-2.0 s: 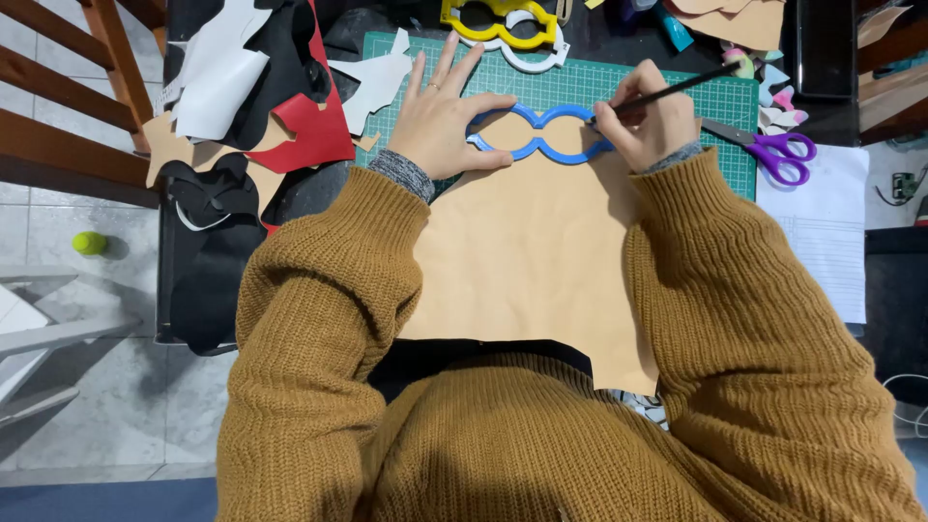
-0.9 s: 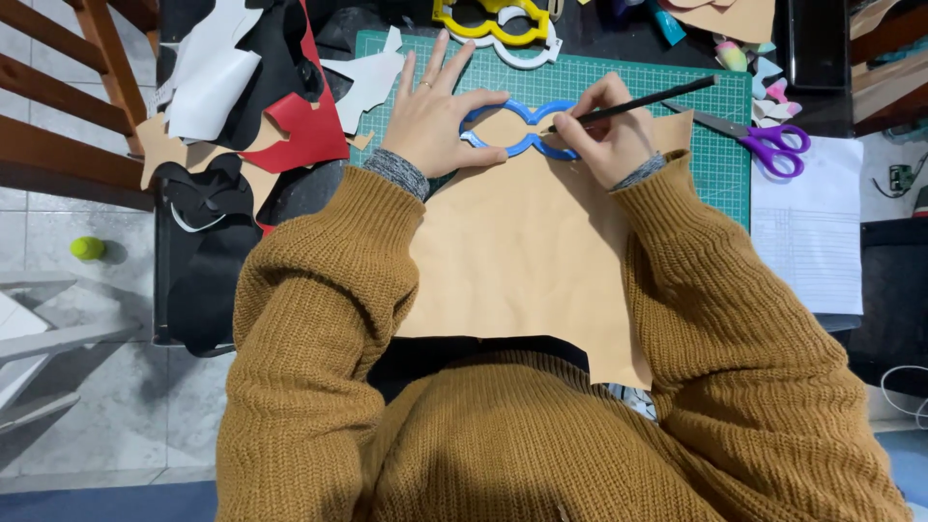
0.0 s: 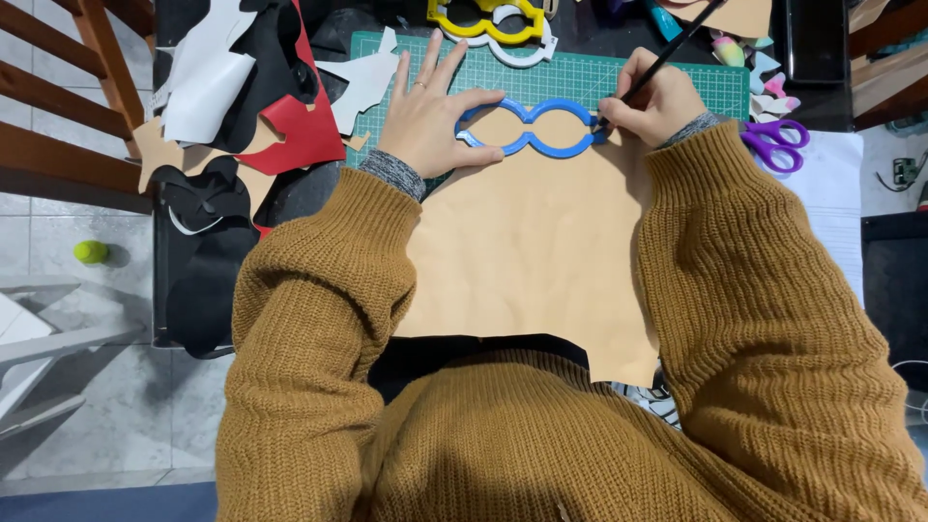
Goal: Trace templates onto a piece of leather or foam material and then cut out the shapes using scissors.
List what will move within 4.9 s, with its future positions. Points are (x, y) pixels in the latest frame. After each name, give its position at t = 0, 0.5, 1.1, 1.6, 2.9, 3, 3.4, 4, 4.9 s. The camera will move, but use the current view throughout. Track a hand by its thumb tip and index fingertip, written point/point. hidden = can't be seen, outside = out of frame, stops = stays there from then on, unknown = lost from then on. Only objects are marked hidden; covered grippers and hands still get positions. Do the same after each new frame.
blue bow template: (526, 128) (524, 124) (609, 168) (596, 156) (603, 165) stops
black pencil: (660, 61) (616, 151) (701, 204) (686, 198) stops
left hand: (497, 157)/(498, 93) (496, 164)/(496, 90) (495, 171)/(505, 71) (558, 185)/(562, 123) (569, 194)/(562, 138) stops
right hand: (601, 103)/(624, 94) (596, 147)/(594, 104) (679, 193)/(684, 162) (666, 176)/(674, 147) (673, 174)/(680, 145) stops

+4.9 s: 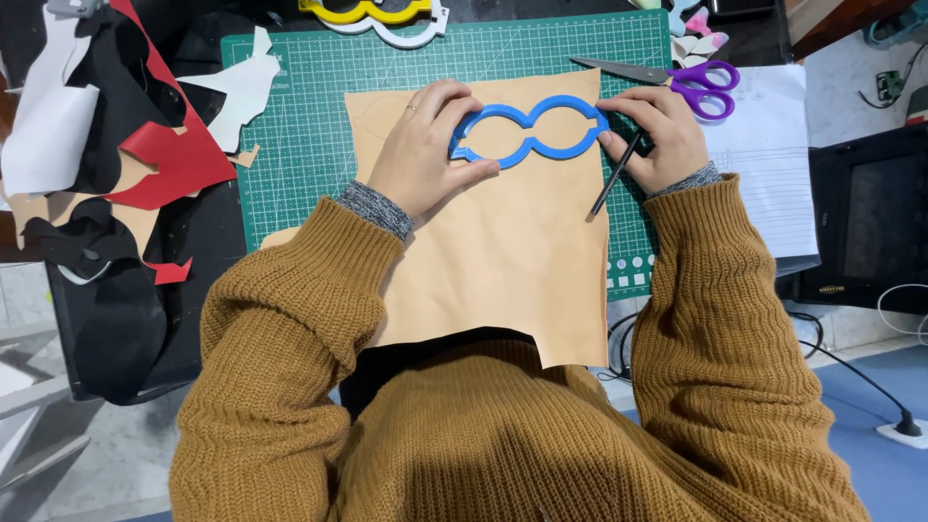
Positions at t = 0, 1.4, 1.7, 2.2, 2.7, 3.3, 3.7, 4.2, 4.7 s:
black pencil: (624, 161) (624, 160) (624, 159) (660, 113) (533, 76) (547, 104) (539, 109) (554, 96) (570, 57)
right hand: (598, 134)/(604, 103) (601, 132)/(604, 101) (601, 132)/(605, 102) (644, 90)/(622, 81) (497, 104)/(513, 85) (488, 121)/(508, 111) (483, 129)/(503, 118) (497, 123)/(519, 113) (531, 99)/(551, 82)

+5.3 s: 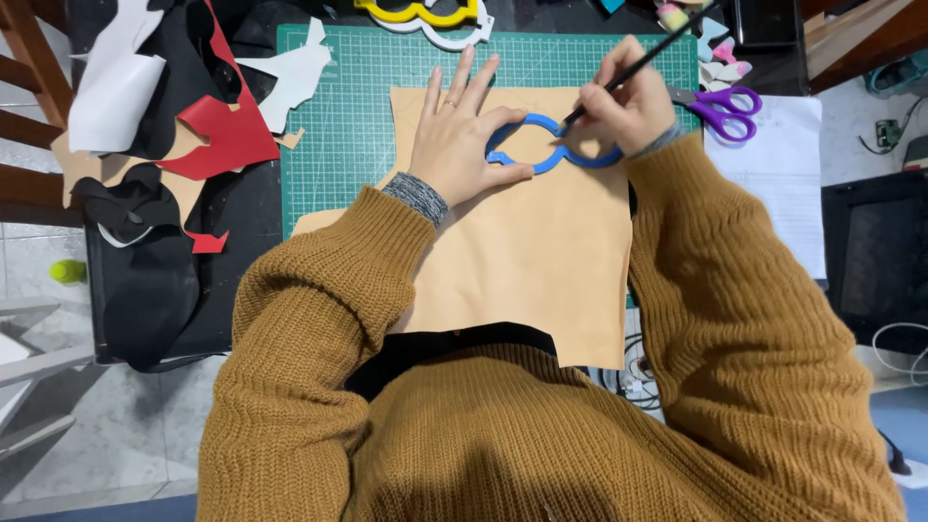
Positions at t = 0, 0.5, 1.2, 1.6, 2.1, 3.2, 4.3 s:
black pencil: (638, 64) (593, 107) (637, 136) (653, 117) (665, 100) (712, 101) (667, 119)
right hand: (585, 88)/(606, 79) (533, 124)/(558, 111) (580, 129)/(601, 127) (590, 118)/(617, 115) (601, 110)/(626, 104) (655, 103)/(676, 105) (604, 126)/(626, 122)

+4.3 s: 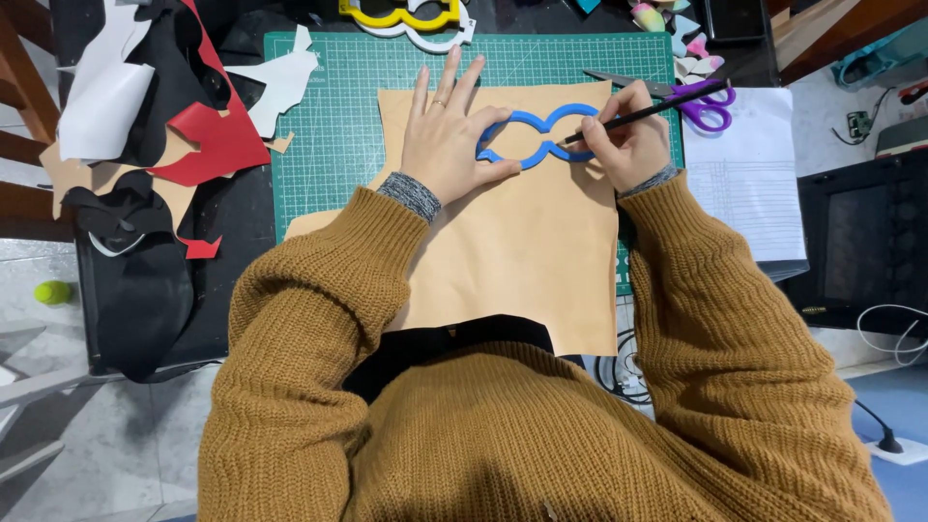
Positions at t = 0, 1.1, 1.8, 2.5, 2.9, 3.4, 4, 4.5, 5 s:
blue bow template: (545, 135) (548, 137) (534, 127) (406, 18) (382, 30) stops
white bow template: (420, 29) (420, 29) (420, 29) (420, 29) (420, 29) (427, 26) (424, 24) (414, 40) (402, 60)
black pencil: (647, 112) (686, 64) (610, 245) (592, 265) (630, 148) (488, 56) (479, 52) (483, 41) (488, 27)
left hand: (519, 167)/(506, 113) (521, 165)/(507, 114) (511, 153)/(493, 102) (372, 20)/outside (425, 249)/(446, 166) (430, 241)/(449, 148) (411, 273)/(413, 203) (404, 279)/(402, 212) (399, 270)/(404, 207)
right hand: (586, 120)/(608, 117) (634, 92)/(655, 84) (581, 236)/(558, 224) (563, 261)/(554, 241) (604, 131)/(567, 121) (465, 32)/(462, 21) (455, 40)/(450, 16) unknown

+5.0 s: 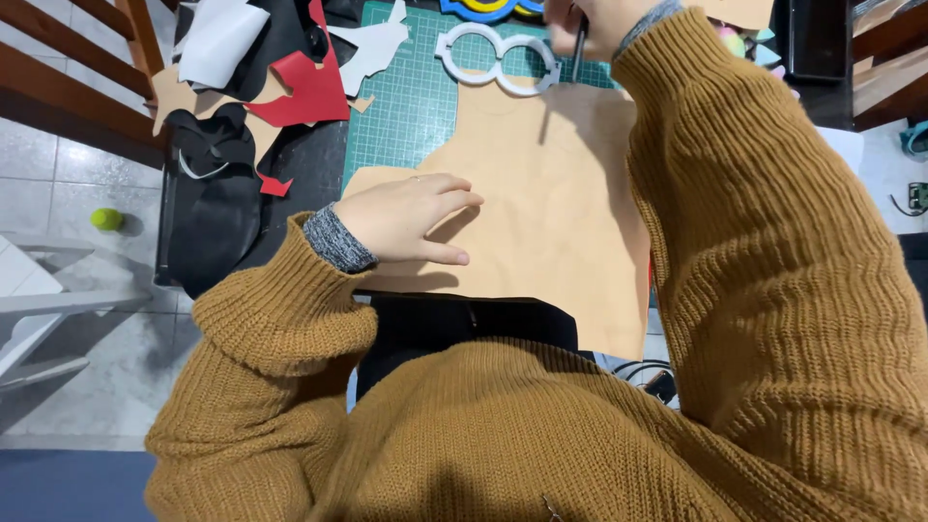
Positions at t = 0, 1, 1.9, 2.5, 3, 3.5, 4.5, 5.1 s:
white bow template: (497, 59) (514, 155) (567, 151) (610, 182) (624, 184) (622, 193) stops
black pencil: (580, 41) (611, 140) (674, 164) (705, 201) (714, 213) (704, 231) stops
left hand: (463, 258)/(475, 199) (487, 187)/(475, 109) (483, 187)/(487, 169) (553, 356)/(582, 272) (596, 205)/(595, 125) (569, 227)/(577, 164) stops
right hand: (559, 38)/(556, 27) (564, 183)/(566, 132) (621, 173)/(637, 149) (659, 206)/(665, 185) (665, 214)/(670, 192) stops

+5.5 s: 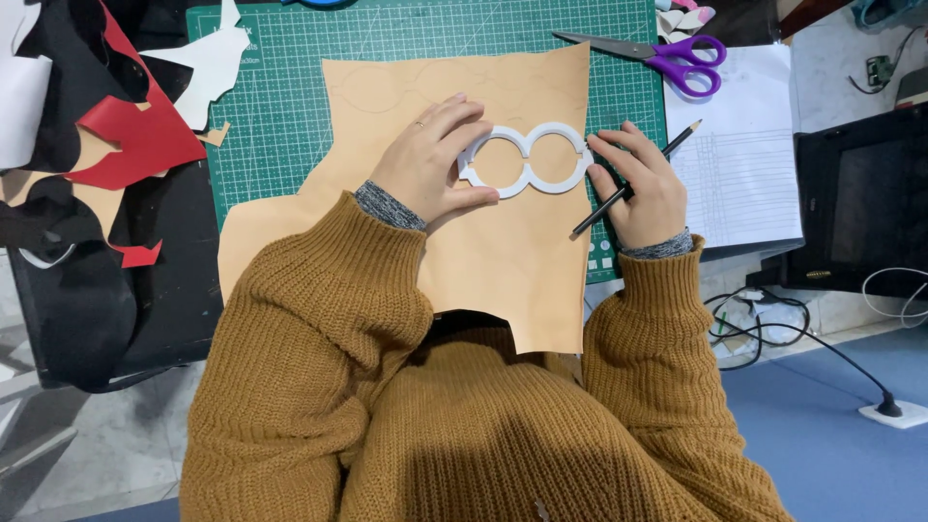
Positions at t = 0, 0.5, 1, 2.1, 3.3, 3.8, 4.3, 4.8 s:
black pencil: (635, 180) (633, 179) (633, 179) (635, 182) (576, 124) (571, 130) (573, 129) (594, 181)
right hand: (591, 168)/(592, 142) (591, 164)/(593, 140) (594, 164)/(593, 140) (591, 167)/(592, 145) (507, 142)/(534, 133) (503, 147)/(529, 136) (505, 139)/(533, 129) (533, 156)/(556, 161)

